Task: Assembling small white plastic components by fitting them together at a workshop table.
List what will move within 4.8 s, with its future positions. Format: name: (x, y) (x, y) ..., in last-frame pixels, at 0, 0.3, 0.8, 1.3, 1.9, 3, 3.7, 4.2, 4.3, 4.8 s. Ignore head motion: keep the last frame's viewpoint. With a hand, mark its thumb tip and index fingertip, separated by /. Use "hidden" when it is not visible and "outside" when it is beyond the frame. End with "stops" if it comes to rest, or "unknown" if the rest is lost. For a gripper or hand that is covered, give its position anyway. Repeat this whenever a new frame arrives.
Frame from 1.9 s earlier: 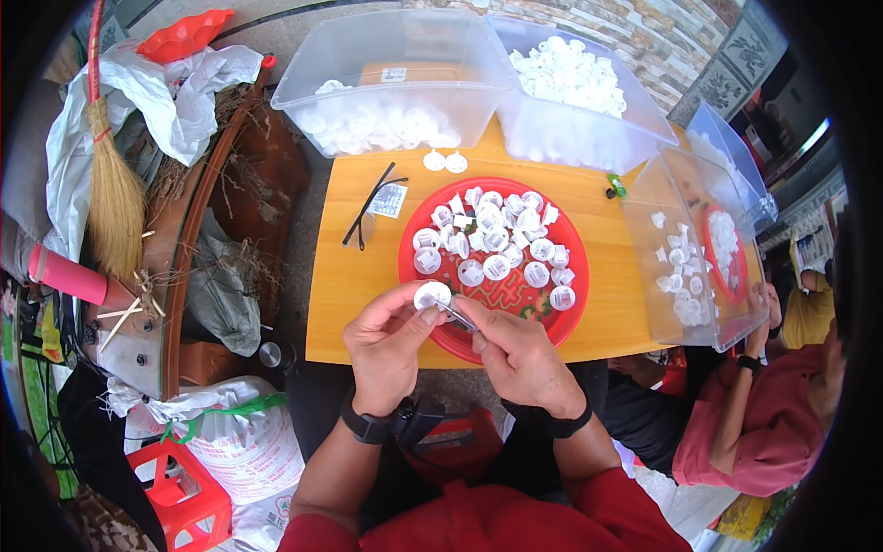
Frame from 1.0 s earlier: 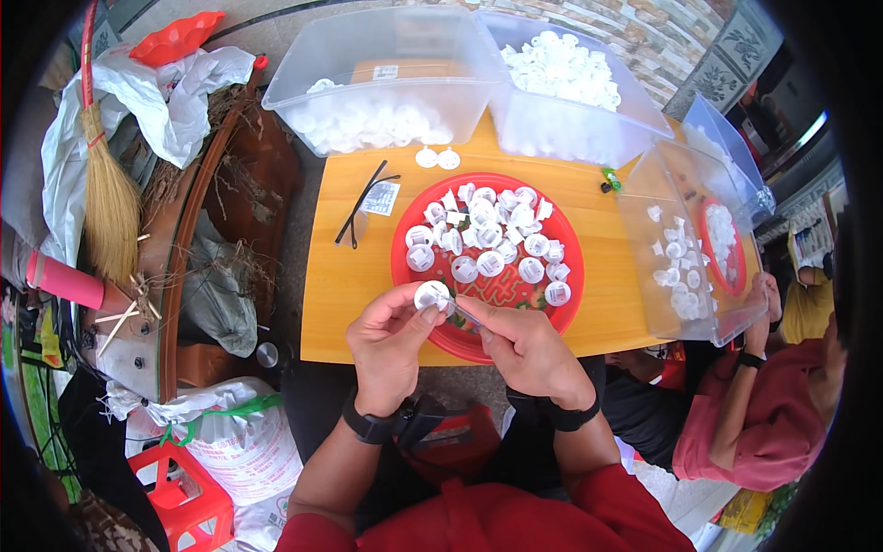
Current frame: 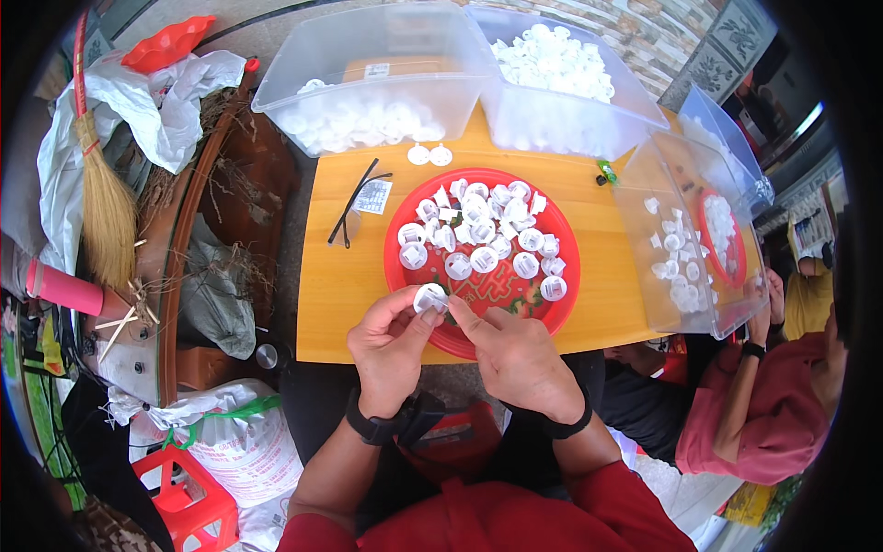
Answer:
round white plastic component: (429, 299) (429, 302) (429, 301) (433, 304) (423, 294) (433, 305) (435, 306) (438, 314) (436, 314) (417, 299)
left hand: (433, 314)/(424, 288) (436, 318)/(427, 293) (430, 313)/(425, 288) (433, 317)/(431, 293) (426, 311)/(418, 285) (429, 318)/(426, 297) (432, 320)/(432, 296) (433, 325)/(432, 303) (432, 324)/(430, 301) (415, 313)/(410, 284)
right hand: (482, 348)/(458, 297) (479, 356)/(455, 302) (490, 347)/(465, 304) (486, 351)/(469, 307) (471, 336)/(453, 301) (473, 365)/(465, 310) (500, 355)/(475, 311) (483, 364)/(465, 316) (481, 363)/(463, 315) (484, 364)/(472, 319)

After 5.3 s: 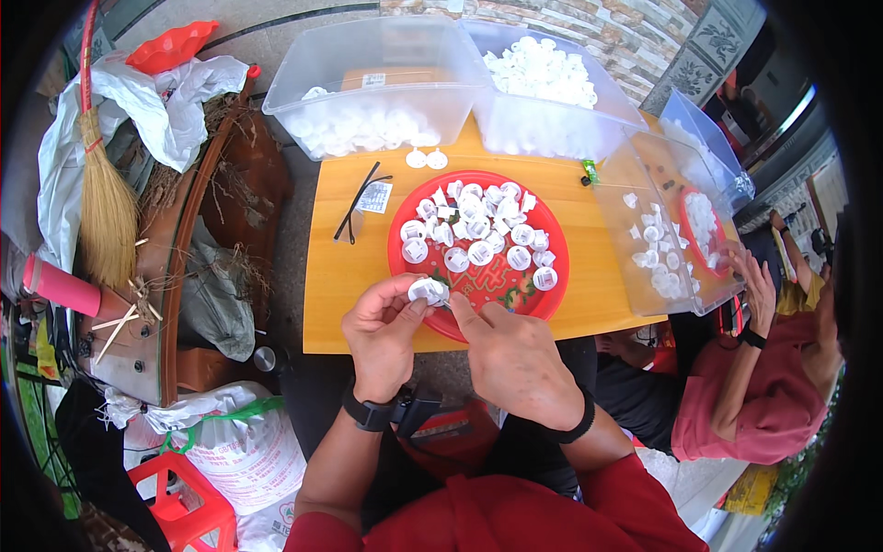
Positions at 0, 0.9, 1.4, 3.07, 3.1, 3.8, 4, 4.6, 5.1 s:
small purple-handled screwdriver: (453, 301) (456, 288) (448, 268) hidden hidden (461, 279) (468, 283) (441, 277) (450, 260)
round white plastic component: (428, 291) (413, 283) (431, 290) (440, 302) (438, 297) (445, 297) (452, 301) hidden hidden
left hand: (422, 303)/(418, 278) (409, 296)/(406, 270) (429, 307)/(422, 275) (431, 311)/(433, 288) (431, 310)/(433, 287) (438, 313)/(435, 282) (428, 310)/(425, 279) (412, 294)/(405, 272) (417, 294)/(415, 272)
right hand: (480, 343)/(469, 299) (473, 314)/(465, 292) (450, 293)/(445, 282) (486, 344)/(467, 304) (486, 342)/(467, 302) (459, 304)/(461, 298) (466, 309)/(470, 308) (439, 296)/(450, 283) (443, 290)/(439, 287)

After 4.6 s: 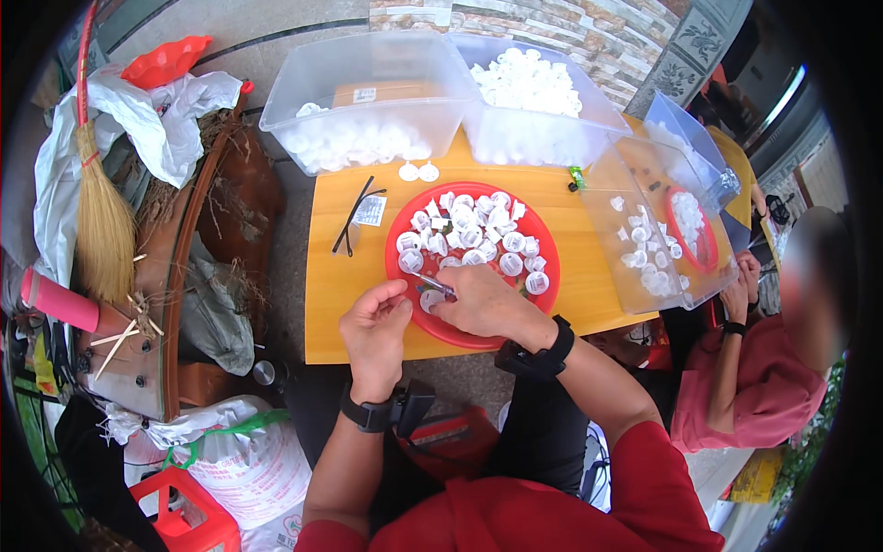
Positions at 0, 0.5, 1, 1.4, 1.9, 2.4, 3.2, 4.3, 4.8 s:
small purple-handled screwdriver: (437, 286) (446, 269) (445, 283) (457, 294) (478, 292) (482, 295) (450, 312) stops
round white plastic component: (432, 299) (433, 293) (426, 293) (426, 304) (445, 306) (449, 310) (423, 295) (424, 296) (429, 298)
left hand: (410, 303)/(403, 282) (416, 302)/(413, 281) (419, 312)/(420, 279) (431, 316)/(420, 286) (442, 319)/(441, 292) (447, 328)/(440, 298) (423, 311)/(413, 282) (423, 307)/(419, 284) (429, 310)/(424, 287)
right hand: (436, 304)/(446, 291) (441, 297)/(436, 295) (431, 308)/(421, 292) (447, 310)/(437, 285) (461, 308)/(460, 301) (463, 311)/(462, 303) (474, 334)/(454, 298) (474, 331)/(451, 300) (478, 333)/(462, 302)

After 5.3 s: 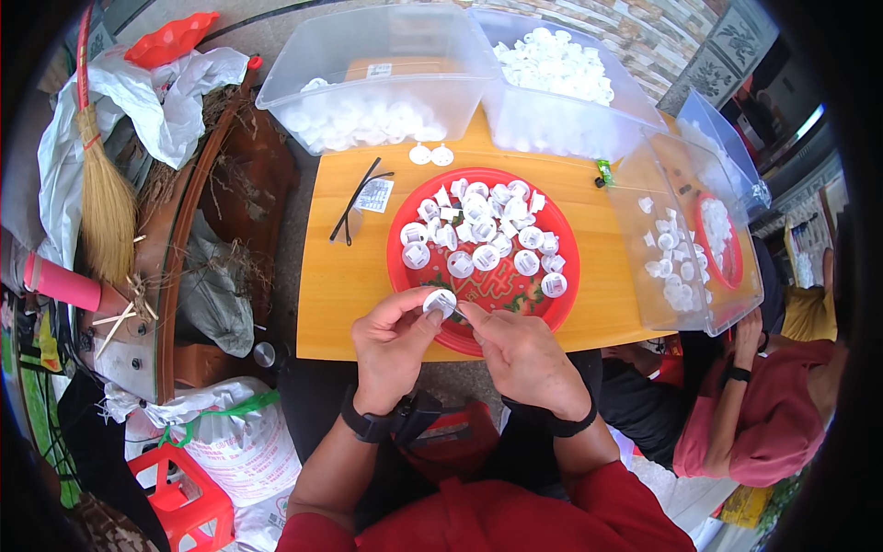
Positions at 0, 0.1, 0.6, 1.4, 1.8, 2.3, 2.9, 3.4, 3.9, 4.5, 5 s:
round white plastic component: (439, 304) (439, 307) (435, 303) (438, 309) (442, 311) (431, 298) (436, 297) (436, 299) (454, 319) (439, 307) (438, 309)
left hand: (438, 318)/(436, 290) (438, 316)/(437, 290) (434, 313)/(432, 286) (436, 317)/(437, 295) (439, 319)/(440, 300) (430, 314)/(427, 284) (438, 316)/(428, 282) (436, 319)/(428, 292) (452, 333)/(453, 309) (436, 321)/(435, 293) (437, 321)/(435, 296)
right hand: (483, 342)/(468, 305) (486, 344)/(472, 308) (490, 344)/(474, 310) (496, 351)/(476, 309) (495, 349)/(480, 313) (496, 351)/(486, 312) (469, 351)/(458, 315) (470, 365)/(466, 322) (488, 367)/(479, 332) (506, 366)/(493, 313) (490, 361)/(476, 313)

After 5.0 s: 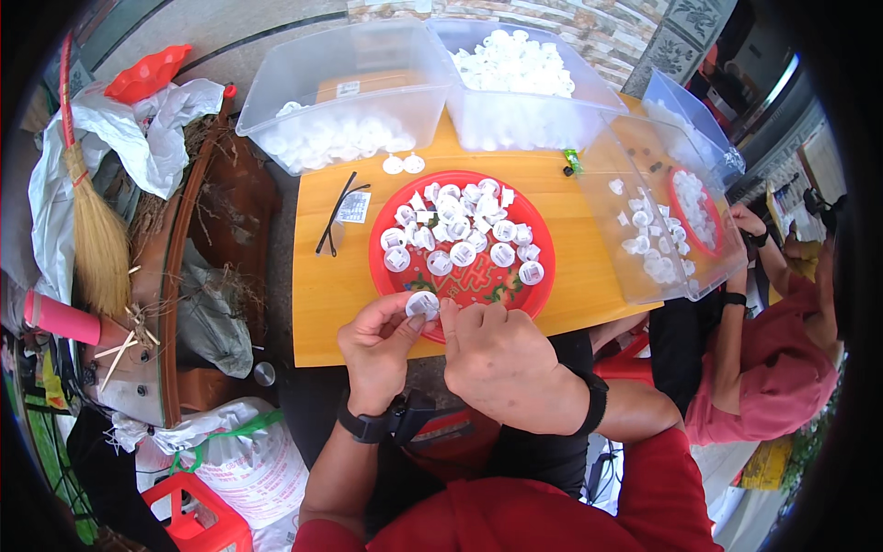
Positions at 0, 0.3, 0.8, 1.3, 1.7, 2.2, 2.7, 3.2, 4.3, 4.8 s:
small purple-handled screwdriver: (440, 312) (435, 311) (436, 309) (434, 306) (455, 316) (443, 316) (458, 312) (451, 288) (470, 241) (464, 243)
round white plastic component: (462, 253) (462, 253) (462, 253) (462, 253) (462, 253) (462, 253) (462, 253) (462, 253) (462, 253) (451, 268)
left hand: (422, 318)/(418, 295) (408, 310)/(403, 286) (413, 312)/(408, 285) (409, 312)/(404, 288) (416, 316)/(416, 290) (423, 316)/(422, 291) (425, 318)/(420, 292) (422, 321)/(416, 296) (408, 303)/(408, 282) (411, 308)/(411, 286)
right hand: (477, 349)/(457, 305) (480, 350)/(466, 308) (469, 343)/(458, 304) (462, 330)/(445, 305) (476, 337)/(457, 311) (485, 348)/(469, 308) (480, 338)/(469, 315) (447, 312)/(449, 305) (476, 253)/(479, 246) (469, 263)/(470, 257)

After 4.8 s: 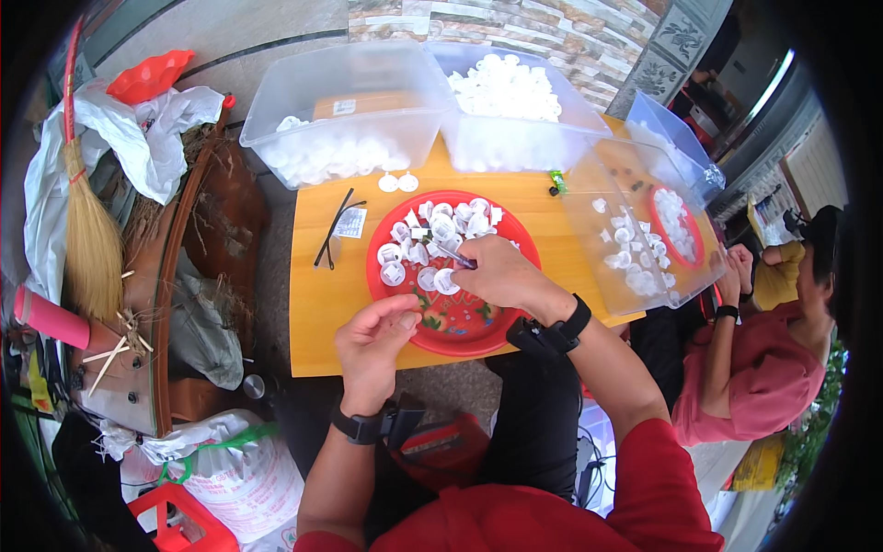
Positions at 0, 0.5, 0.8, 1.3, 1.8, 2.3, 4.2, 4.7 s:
small purple-handled screwdriver: (459, 258) (436, 288) (430, 287) (454, 287) (455, 297) (447, 308) (432, 324) (437, 322)
round white plastic component: (447, 282) (406, 305) (411, 317) (420, 309) (422, 313) (414, 308) stops
right hand: (464, 277)/(464, 271) (422, 310)/(425, 319) (425, 311)/(423, 307) (433, 313)/(438, 310) (434, 317)/(441, 315) (438, 321)/(433, 298) (457, 346)/(431, 299) (457, 335)/(426, 302)

